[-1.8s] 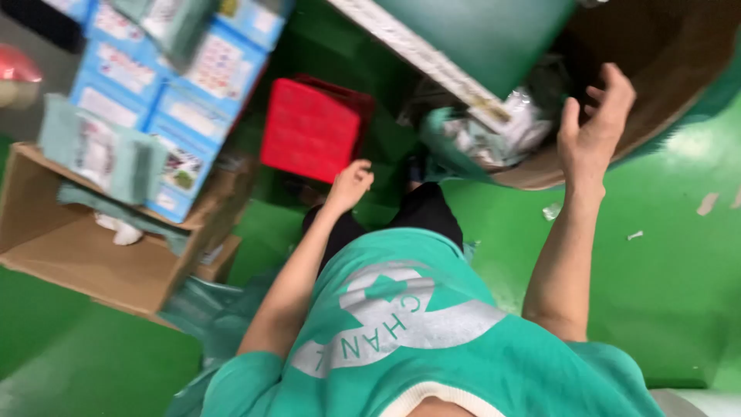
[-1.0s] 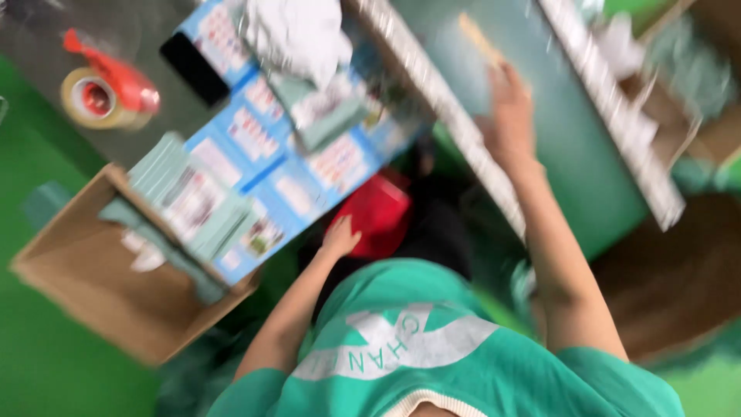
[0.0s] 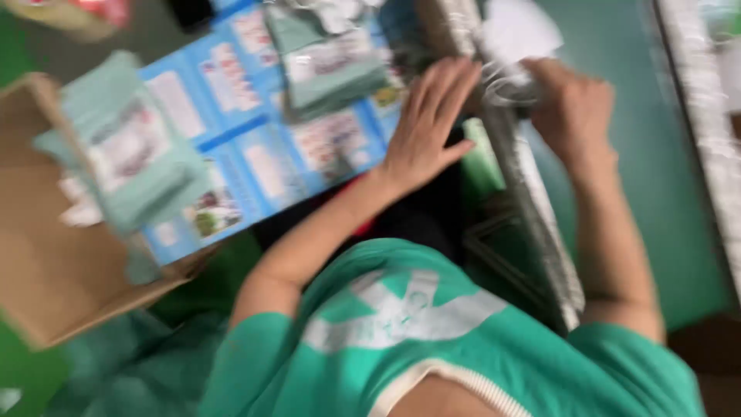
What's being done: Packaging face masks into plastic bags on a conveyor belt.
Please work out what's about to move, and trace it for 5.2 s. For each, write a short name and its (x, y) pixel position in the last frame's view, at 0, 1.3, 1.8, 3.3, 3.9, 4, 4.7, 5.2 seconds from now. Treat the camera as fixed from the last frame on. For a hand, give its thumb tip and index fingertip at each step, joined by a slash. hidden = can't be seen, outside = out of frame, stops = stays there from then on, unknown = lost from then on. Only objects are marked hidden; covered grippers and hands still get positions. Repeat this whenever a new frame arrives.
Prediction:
loose pile of white masks: (333, 12) (333, 12) (333, 12) (328, 36) (264, 8) (251, 14) outside outside
stack of white masks: (518, 41) (598, 108) (603, 138) (371, 181) (373, 170) (373, 170) (383, 156) (504, 111)
left hand: (471, 145)/(474, 81) (554, 144)/(585, 50) (562, 147)/(591, 106) (323, 40)/(270, 38) (217, 4)/(187, 8) (210, 6)/(183, 10) unknown
right hand: (536, 104)/(527, 77) (585, 129)/(689, 76) (603, 151)/(627, 116) (385, 184)/(386, 176) (389, 173)/(390, 166) (389, 172)/(389, 166) (403, 160)/(403, 149) (519, 131)/(537, 114)

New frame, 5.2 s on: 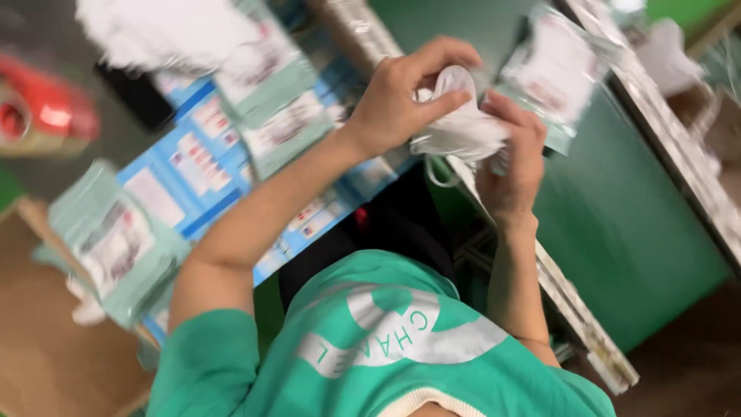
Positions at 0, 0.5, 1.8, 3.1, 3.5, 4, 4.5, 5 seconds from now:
stack of white masks: (461, 125) (558, 159) (325, 80) (381, 78) hidden hidden hidden hidden
green printed plastic mask bag: (264, 72) (264, 72) (261, 81) (342, 32) (395, 107) (387, 159) (412, 176) (601, 174)
left hand: (467, 111)/(477, 75) (523, 189)/(574, 110) (301, 89)/(301, 75) (358, 85)/(350, 74) (415, 160)/(417, 150) (329, 134)/(332, 118) (389, 179)/(385, 172) (197, 100)/(199, 46)
right hand: (479, 140)/(491, 122) (544, 162)/(625, 137) (339, 71)/(340, 62) (406, 112)/(397, 110) (426, 126)/(433, 104) (451, 128)/(452, 122) (435, 159)/(440, 161) (531, 190)/(547, 169)

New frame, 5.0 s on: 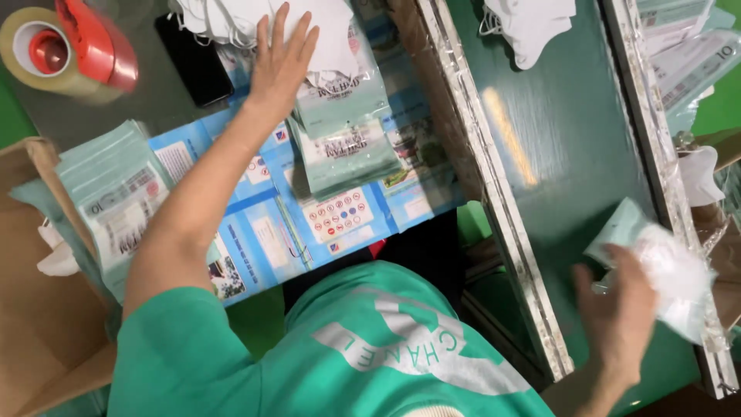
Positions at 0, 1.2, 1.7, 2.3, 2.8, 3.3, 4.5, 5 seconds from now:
green printed plastic mask bag: (658, 266) (647, 335) stops
stack of white masks: (529, 25) (568, 133) (577, 177) (602, 162) (403, 108) (406, 131) (468, 130) hidden
green printed plastic mask bag: (339, 83) (339, 83) (339, 83) (339, 83) (344, 65) (386, 88) (430, 121) (464, 167)
left hand: (292, 72)/(318, 26) (551, 136)/(581, 98) (546, 191)/(591, 128) (419, 108)/(424, 102) (361, 108)/(361, 107) (391, 111)/(391, 109) (475, 189)/(490, 175) (463, 135)/(466, 133)
right hand: (587, 260)/(610, 246) (596, 182)/(724, 148) (566, 183)/(682, 163) (622, 177)/(634, 167) (428, 106)/(425, 101) (424, 134)/(436, 128) (507, 165)/(521, 147) (576, 174)/(608, 163)

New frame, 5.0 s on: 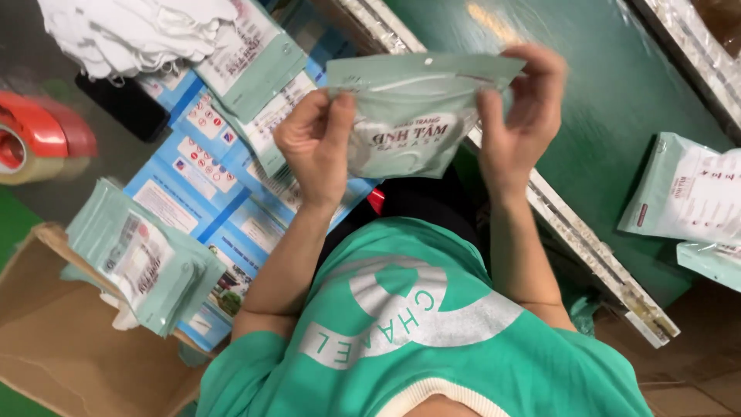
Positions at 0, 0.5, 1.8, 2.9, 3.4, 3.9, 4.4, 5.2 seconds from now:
green printed plastic mask bag: (411, 116) (470, 131) (674, 228) stops
small stack of white masks: hidden hidden (171, 56) (204, 168) (303, 81) outside (671, 16) (671, 16)
stack of white masks: hidden hidden (474, 12) (474, 12) (474, 12) (474, 12) outside (564, 70)
left hand: (355, 103)/(358, 98) (403, 130)/(402, 128) (166, 63)/(89, 51) (218, 174)/(168, 161) (325, 117)/(297, 81) (404, 133)/(403, 107) (418, 111)/(418, 84) (513, 125)/(518, 25)
right hand: (484, 87)/(508, 60) (477, 112)/(478, 110) (222, 65)/(194, 15) (215, 188)/(151, 125) (353, 95)/(364, 43) (686, 12)/outside (499, 20)/outside (525, 109)/(602, 26)

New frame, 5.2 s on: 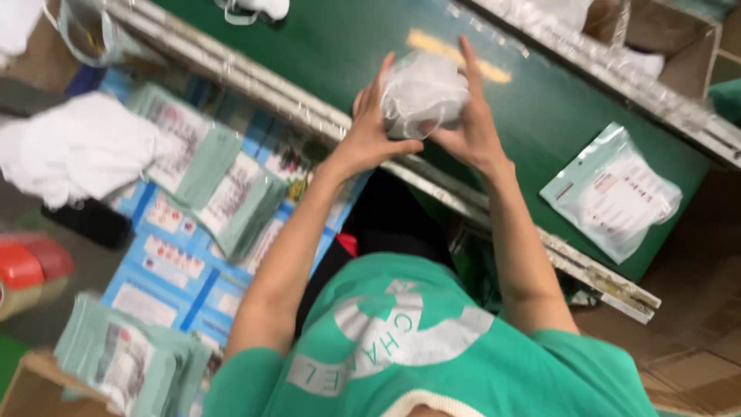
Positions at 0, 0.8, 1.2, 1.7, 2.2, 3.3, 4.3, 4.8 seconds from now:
stack of white masks: (423, 93) (408, 99) (213, 160) (182, 180) (196, 162) (157, 156) hidden hidden
green printed plastic mask bag: (185, 144) (185, 144) (168, 149) (161, 159) (162, 134) (106, 142) (229, 281) (404, 213)
left hand: (417, 142)/(388, 55) (320, 147)/(309, 132) (199, 169)/(199, 163) (196, 165)/(192, 154) (204, 156)/(200, 162) (184, 193)/(173, 163) (198, 249)/(181, 239) (315, 194)/(319, 190)
right hand: (419, 127)/(455, 43) (440, 96)/(436, 76) (252, 138)/(247, 126) (210, 154)/(212, 145) (234, 156)/(235, 135) (237, 180)/(231, 164) (249, 243)/(226, 227) (434, 166)/(436, 163)

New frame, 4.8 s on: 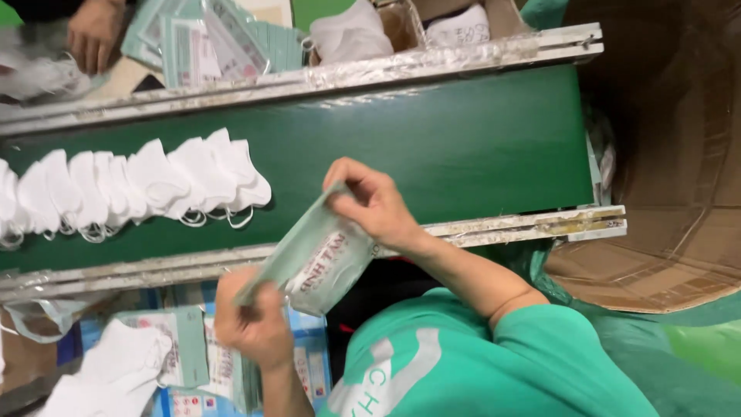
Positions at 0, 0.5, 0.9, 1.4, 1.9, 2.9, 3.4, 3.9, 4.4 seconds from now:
green printed plastic mask bag: (318, 257) (350, 234) (422, 150) (422, 150) (422, 150) hidden hidden hidden hidden
stack of white masks: (220, 176) (220, 176) (220, 176) (241, 188) (290, 174) (218, 243) (195, 320) (179, 304) (147, 264)
green printed plastic mask bag: (168, 345) (168, 345) (168, 345) (168, 345) (168, 345) (160, 336) (130, 352) (124, 320) (157, 275)
left hand: (259, 285)/(261, 280) (313, 251)/(303, 246) (242, 267)/(222, 255) (237, 206)/(203, 194) (323, 210)/(242, 170) (188, 328)/(182, 326) (163, 343)/(152, 342) (175, 333)/(145, 334) (242, 288)/(241, 274)
right hand: (327, 209)/(328, 206) (368, 202)/(369, 202) (319, 177)/(264, 152) (251, 191)/(224, 168) (297, 209)/(285, 132) (227, 229)/(222, 226) (201, 308)/(199, 302) (191, 288)/(179, 268) (212, 268)/(207, 270)

